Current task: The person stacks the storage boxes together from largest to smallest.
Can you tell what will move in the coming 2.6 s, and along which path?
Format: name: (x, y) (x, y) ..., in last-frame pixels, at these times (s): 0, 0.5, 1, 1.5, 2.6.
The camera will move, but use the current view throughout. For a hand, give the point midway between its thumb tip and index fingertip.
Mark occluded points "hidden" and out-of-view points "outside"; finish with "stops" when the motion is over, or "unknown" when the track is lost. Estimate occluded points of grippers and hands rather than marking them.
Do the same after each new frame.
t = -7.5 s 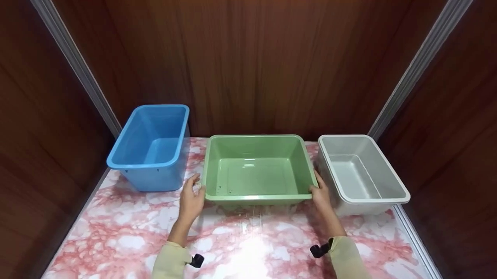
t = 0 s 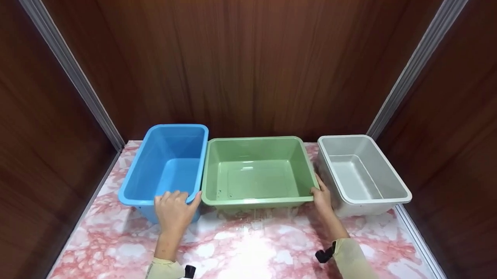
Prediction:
left hand: (199, 193) (198, 193) (198, 194) (176, 189) (161, 199)
right hand: (317, 180) (318, 179) (320, 178) (316, 179) (285, 152)

